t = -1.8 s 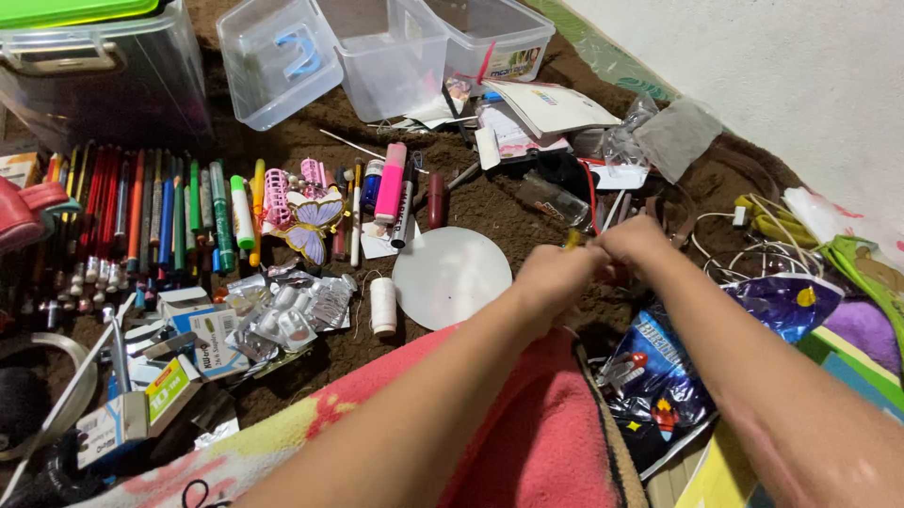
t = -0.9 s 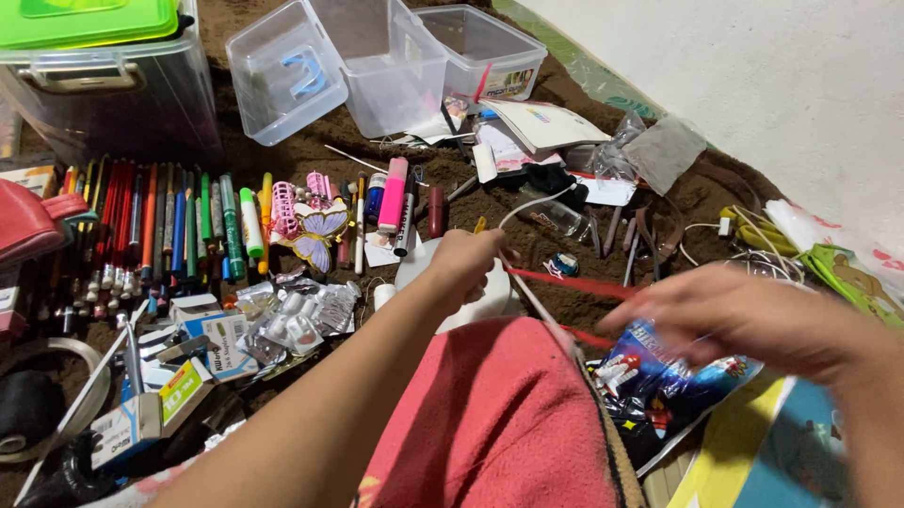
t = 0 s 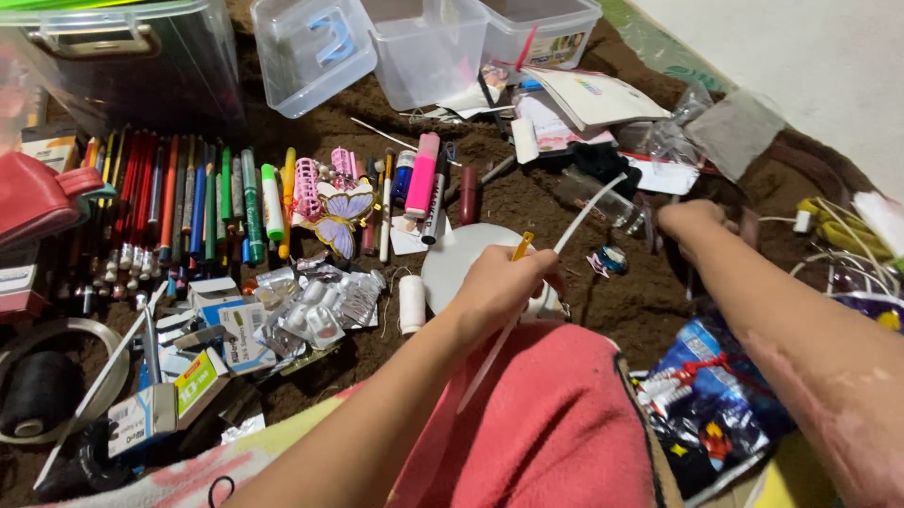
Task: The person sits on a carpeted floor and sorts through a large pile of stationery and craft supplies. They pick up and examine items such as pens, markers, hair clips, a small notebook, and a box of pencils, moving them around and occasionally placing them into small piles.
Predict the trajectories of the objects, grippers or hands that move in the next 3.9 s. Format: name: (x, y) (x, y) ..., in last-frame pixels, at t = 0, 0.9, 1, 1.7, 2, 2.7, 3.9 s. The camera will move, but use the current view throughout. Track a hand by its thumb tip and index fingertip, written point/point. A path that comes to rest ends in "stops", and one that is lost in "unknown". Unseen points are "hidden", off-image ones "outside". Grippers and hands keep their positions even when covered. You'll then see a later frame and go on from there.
yellow plastic clip: (523, 247) (351, 340) (297, 383) outside outside (159, 365) (158, 337)
long white plastic strip: (530, 294) (420, 336) (377, 378) (99, 374) (53, 412) (49, 420) (49, 420)
thin grey stick: hidden (567, 363) (503, 375) (246, 384) (229, 358) (234, 361) (203, 334)
bunch of short purple crayons: hidden (575, 343) (505, 371) (274, 329) (183, 313) (248, 317) hidden
left hand: (549, 259)/(558, 291) (395, 353)/(437, 387) (358, 395)/(391, 425) (52, 439)/(88, 440) (20, 424)/(42, 412) (220, 369)/(241, 384) (200, 326)/(228, 351)
right hand: (670, 220)/(687, 221) (519, 237)/(506, 260) (446, 255)/(436, 278) (134, 284)/(154, 294) (161, 248)/(141, 279) (242, 261)/(218, 259) (262, 142)/(277, 157)

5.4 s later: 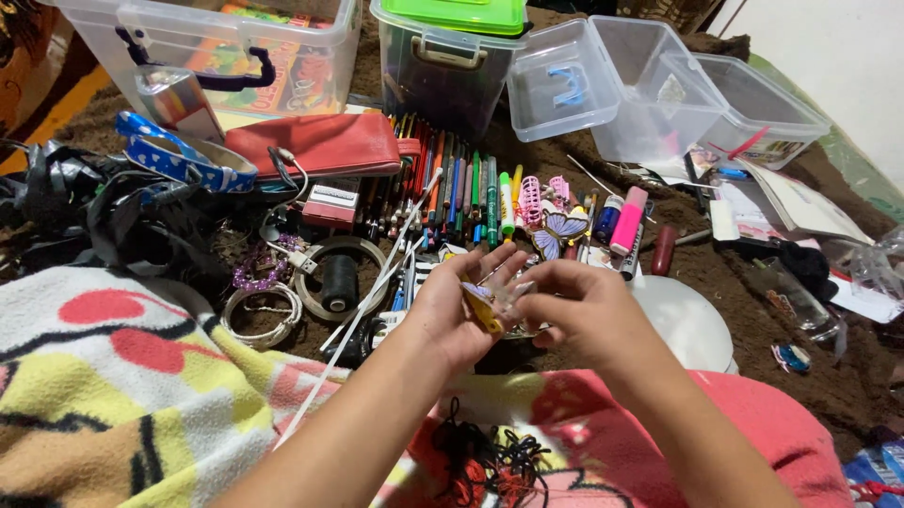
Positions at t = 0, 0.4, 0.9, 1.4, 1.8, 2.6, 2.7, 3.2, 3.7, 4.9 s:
yellow plastic clip: (484, 315) (481, 312) (483, 282) (483, 255) (489, 254) (308, 240) (248, 241) (423, 251) (395, 300) (395, 300)
yellow butterfly hair clip: (511, 294) (585, 221) (562, 190) stops
purple butterfly hair clip: (477, 292) (481, 294) (483, 272) (546, 223) (550, 213) (557, 195) stops
left hand: (476, 253)/(513, 244) (474, 260)/(503, 249) (458, 253)/(493, 243) (463, 212)/(498, 210) (465, 220)/(502, 220) (280, 198)/(327, 197) (208, 192)/(274, 194) (399, 225)/(412, 232) (569, 271)/(582, 260) (708, 298)/(719, 301)
right hand: (525, 302)/(519, 292) (589, 217)/(587, 215) (497, 274)/(508, 277) (564, 233)/(561, 234) (541, 225)/(535, 223) (354, 235)/(353, 242) (331, 216)/(324, 224) (429, 276)/(418, 293) (731, 295)/(716, 299) (796, 254)/(792, 254)

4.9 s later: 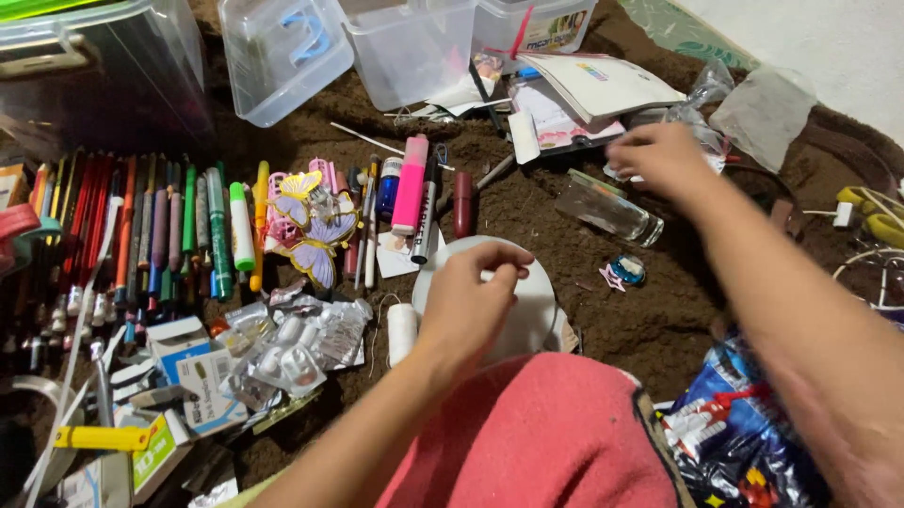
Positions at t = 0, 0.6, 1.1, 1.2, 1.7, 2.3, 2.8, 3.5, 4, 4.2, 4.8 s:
blue Medicare box: hidden hidden (524, 124) (524, 124) (524, 134) (536, 165) (401, 219) (205, 298) (30, 387) outside (52, 414)
short green crayon: hidden (554, 136) (528, 125) (531, 123) (544, 114) (556, 123) (505, 156) (341, 262) (237, 346) (188, 386) (116, 395)
grey pencil stub: (494, 174) (496, 150) (497, 134) (502, 125) (506, 119) (544, 162) (414, 211) (189, 283) (46, 370) (9, 401) (58, 435)
left hand: (506, 266)/(525, 261) (488, 181)/(487, 171) (500, 134)/(494, 133) (505, 138)/(501, 141) (512, 133)/(503, 135) (546, 187)/(534, 185) (402, 202)/(413, 222) (207, 276)/(237, 282) (41, 356)/(90, 350) outside/(43, 377) (16, 409)/(77, 396)
right hand: (614, 155)/(613, 154) (543, 155)/(545, 164) (520, 140)/(523, 131) (514, 143)/(521, 128) (532, 122)/(542, 122) (537, 139)/(553, 136) (407, 158)/(427, 181) (336, 217)/(308, 213) (277, 309)/(275, 305) (220, 408)/(231, 404) (152, 397)/(165, 398)

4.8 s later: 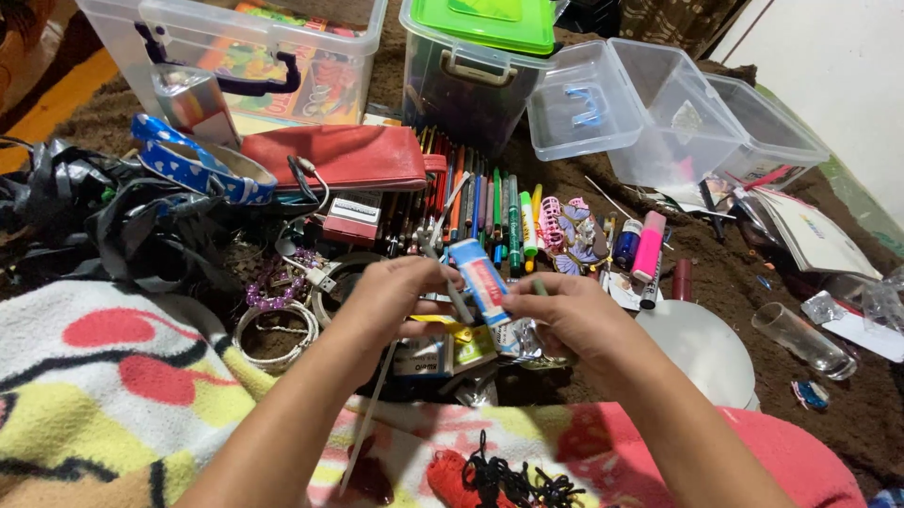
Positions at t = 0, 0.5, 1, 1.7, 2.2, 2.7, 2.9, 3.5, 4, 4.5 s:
blue Medicare box: (480, 282) (478, 353) stops
short green crayon: (540, 288) (508, 263) (484, 245) (458, 198) stops
grey pencil stub: (455, 296) (454, 282) (493, 254) (463, 189) stops
left hand: (442, 270)/(455, 279) (456, 275)/(463, 283) (454, 265)/(455, 271) (467, 279)/(476, 278) (658, 272)/(658, 273) (753, 259)/(760, 253) (749, 248)/(756, 245) (752, 227)/(762, 221) (755, 262)/(765, 250) (757, 271)/(772, 248)
right hand: (509, 301)/(505, 305) (537, 292)/(522, 291) (486, 209)/(477, 221) (595, 199)/(587, 207) (773, 279)/(765, 262) (759, 275)/(756, 274) (765, 280)/(763, 277) (781, 276)/(777, 273) stops

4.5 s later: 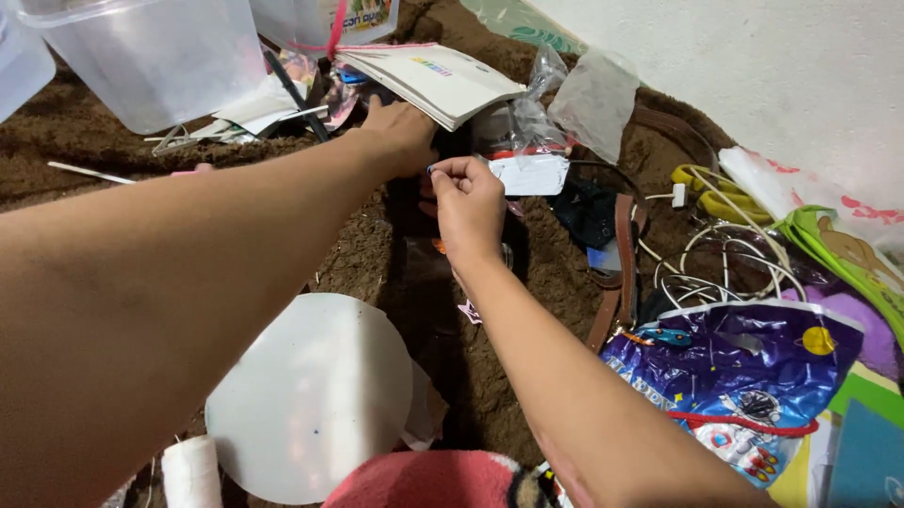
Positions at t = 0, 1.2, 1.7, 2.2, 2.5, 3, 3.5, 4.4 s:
blue pen: hidden hidden (600, 336) (209, 467) (169, 486) (167, 376) (52, 463) outside
lilac plastic stick: hidden (454, 156) (571, 288) hidden hidden hidden (67, 428) outside
small black bottle: hidden hidden hidden outside outside (156, 409) (51, 493) outside
pink square compact case: hidden hidden hidden hidden hidden outside (283, 249) (148, 287)
small pink notebook: hidden (363, 99) (354, 202) (334, 260) stops
white booklet with colourful logo: (435, 80) (422, 82) (429, 117) stops
small blue-grey bead: (429, 171) (440, 171) (594, 398) outside hidden hidden hidden hidden
left hand: (433, 160)/(437, 120) (421, 188)/(429, 162) (520, 357)/(519, 296) (193, 443)/(251, 456) (118, 426)/(168, 449) (165, 343)/(170, 352) (59, 422)/(67, 438) outside
right hand: (437, 173)/(433, 174) (450, 180)/(444, 190) (612, 406)/(596, 388) (626, 467)/(544, 478) outside (458, 281)/(461, 311) (393, 204)/(364, 200) (398, 349)/(433, 336)

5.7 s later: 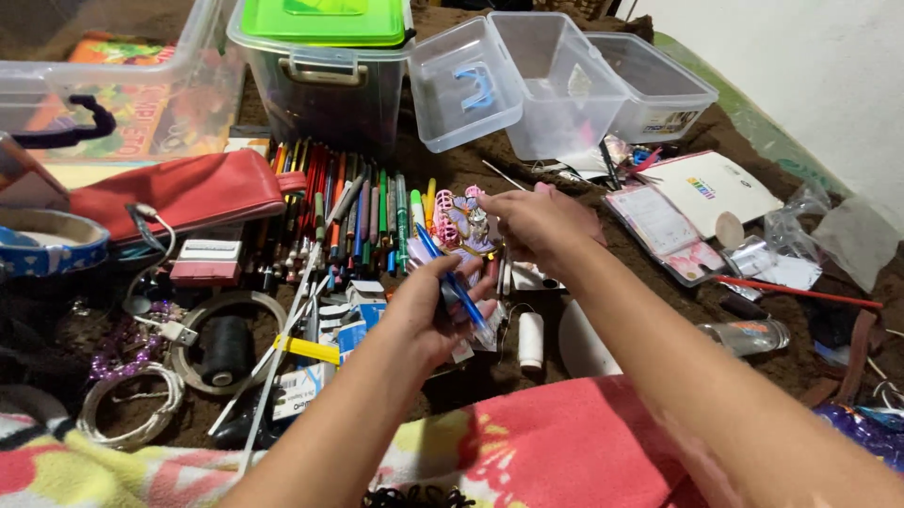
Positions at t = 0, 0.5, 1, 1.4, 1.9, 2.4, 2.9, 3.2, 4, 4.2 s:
blue pen: (452, 279) (495, 200) (506, 235) hidden hidden hidden hidden (506, 272) stops
lilac plastic stick: (431, 261) (442, 236) (460, 245) (510, 229) stops
small black bottle: hidden (458, 264) (459, 276) (472, 280) (493, 261) (504, 246) (514, 229) (521, 219) stops
small pink notebook: (665, 233) (665, 233) (665, 233) (665, 233) (665, 233) (665, 233) (665, 233) (665, 233) (593, 183) (539, 157)
left hand: (451, 259)/(469, 261) (457, 223)/(469, 227) (470, 249)/(484, 241) (484, 246)/(492, 249) (494, 241)/(495, 242) (542, 208)/(533, 197) (533, 234)/(533, 223) (463, 203)/(458, 184) (533, 173)/(535, 181) (488, 176)/(488, 183)
right hand: (481, 200)/(481, 214) (503, 236)/(506, 252) (521, 230)/(517, 257) (509, 245)/(512, 259) (576, 231)/(551, 252) (627, 246)/(577, 247) (643, 227)/(571, 234) (637, 232)/(583, 237) (646, 223)/(641, 235) (625, 223)/(613, 235)

